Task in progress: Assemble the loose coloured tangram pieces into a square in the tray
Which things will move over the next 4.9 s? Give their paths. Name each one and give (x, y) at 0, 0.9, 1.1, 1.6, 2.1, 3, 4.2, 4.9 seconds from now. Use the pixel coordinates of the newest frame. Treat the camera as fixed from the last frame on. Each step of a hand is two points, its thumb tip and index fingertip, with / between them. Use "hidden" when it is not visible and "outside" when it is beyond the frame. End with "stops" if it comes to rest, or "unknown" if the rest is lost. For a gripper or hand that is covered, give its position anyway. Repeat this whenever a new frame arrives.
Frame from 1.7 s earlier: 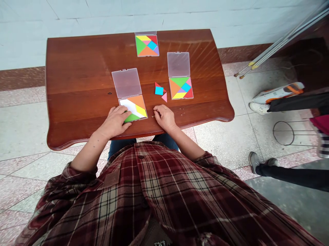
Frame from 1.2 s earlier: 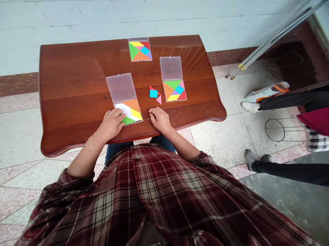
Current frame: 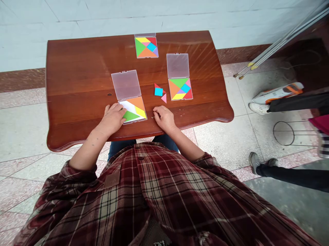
left hand: (124, 118)/(127, 113) (124, 115)/(129, 111) (123, 115)/(129, 111) (126, 117)/(131, 111) (128, 117)/(131, 110) (130, 117)/(132, 115) (124, 117)/(129, 116) (128, 123)/(131, 119)

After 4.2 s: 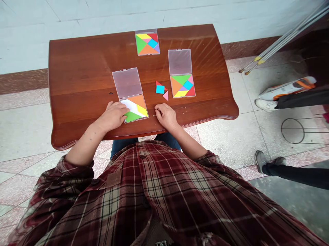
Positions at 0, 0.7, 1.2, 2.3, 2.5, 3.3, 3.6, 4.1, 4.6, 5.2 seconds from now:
blue square: (160, 90) (160, 90) (160, 90) (160, 90) (160, 90) (160, 90) (160, 90) (159, 90) (156, 89) (142, 98)
small purple triangle: hidden hidden (172, 112) (164, 109) stops
left hand: (125, 116)/(130, 114) (129, 122)/(132, 117) (131, 122)/(133, 115) (134, 126)/(135, 117) (133, 126)/(136, 118) (133, 126)/(137, 120) (133, 125)/(137, 120) (134, 126)/(138, 120) (132, 124)/(134, 118) (128, 121)/(131, 119)
right hand: (158, 110)/(154, 110) (157, 110)/(154, 111) (176, 102)/(173, 101) (165, 111)/(164, 112) (163, 111)/(161, 110) (166, 106)/(164, 103) (163, 95)/(161, 88) (161, 94)/(159, 86) (156, 93)/(155, 87) (144, 103)/(141, 99)

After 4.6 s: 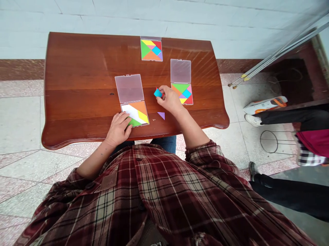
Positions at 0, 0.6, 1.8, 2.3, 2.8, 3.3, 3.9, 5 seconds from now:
red triangle: (160, 89) (160, 89) (159, 92) (144, 99) (127, 108) (128, 109) (127, 107) (129, 112)
blue square: (158, 94) (144, 101) (154, 106) stops
right hand: (157, 97)/(157, 92) (145, 106)/(142, 102) (157, 96)/(160, 91) (145, 100)/(145, 98) (129, 108)/(127, 102) (129, 107)/(129, 102) (132, 104)/(132, 102) (135, 112)/(133, 110)

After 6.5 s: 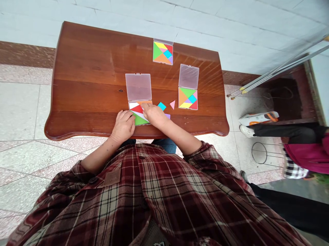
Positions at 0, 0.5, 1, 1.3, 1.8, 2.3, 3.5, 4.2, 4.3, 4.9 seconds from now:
large green triangle: (138, 120) (138, 120) (138, 120) (138, 120) (138, 120) (138, 120) (138, 118) (138, 112) stops
yellow parallelogram: (150, 116) (150, 116) (150, 116) (149, 113) (148, 117) (172, 111) (174, 113) stops
red triangle: (138, 109) (139, 109) (139, 108) (136, 103) (125, 108) (160, 105) (171, 114) stops
left hand: (134, 121)/(137, 120) (134, 114)/(136, 113) (135, 110)/(136, 107) (132, 106)/(133, 107) (124, 112)/(123, 112) (156, 107)/(158, 107) (135, 122)/(133, 117) (131, 115)/(130, 109) (131, 116)/(130, 108) (135, 117)/(136, 109)
right hand: (145, 110)/(144, 109) (154, 111)/(152, 111) (158, 121)/(156, 121) (150, 117)/(149, 113) (152, 114)/(149, 112) (177, 113)/(174, 111) (149, 108)/(145, 107) (148, 108)/(144, 109) (147, 108)/(144, 109) (147, 109)/(142, 106)

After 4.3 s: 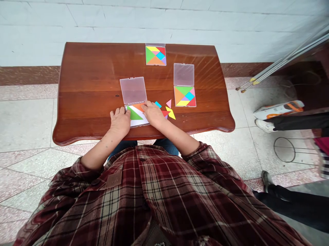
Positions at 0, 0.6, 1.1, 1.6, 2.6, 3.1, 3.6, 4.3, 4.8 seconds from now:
large green triangle: (134, 115) (135, 117) (137, 120) (137, 119) (138, 108) (149, 108) (142, 115) (134, 125) (135, 121)
left hand: (129, 119)/(128, 112) (133, 120)/(134, 113) (132, 122)/(138, 116) (134, 123)/(138, 115) (121, 109)/(122, 103) (128, 117)/(131, 112) (133, 116)/(130, 106) (134, 119)/(131, 109) (139, 125)/(136, 125)
right hand: (145, 110)/(141, 111) (144, 111)/(140, 108) (144, 112)/(140, 112) (144, 111)/(144, 111) (146, 113)/(143, 112) (155, 111)/(157, 111) (144, 119)/(148, 114) (136, 123)/(140, 124) (136, 122)/(141, 123)

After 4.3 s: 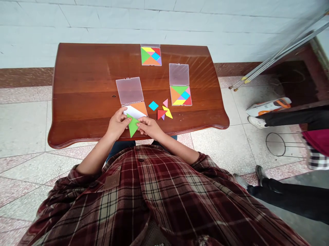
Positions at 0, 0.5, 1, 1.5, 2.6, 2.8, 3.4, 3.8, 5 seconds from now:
large green triangle: (133, 125) (133, 121) (127, 116) (128, 114) (130, 117) stops
large orange triangle: (141, 107) (141, 107) (141, 107) (141, 107) (141, 107) (139, 107) (140, 102) (142, 106) (141, 113)
left hand: (132, 120)/(129, 110) (137, 125)/(134, 126) (127, 120)/(125, 121) (127, 119)/(126, 120) (129, 121)/(127, 121) stops
right hand: (134, 124)/(138, 124) (134, 123)/(138, 123) (145, 111)/(147, 112) (151, 113)/(153, 114) (145, 114)/(144, 109) (140, 112)/(140, 106) (144, 109)/(144, 107) (149, 108)/(147, 111) (141, 119)/(139, 112)

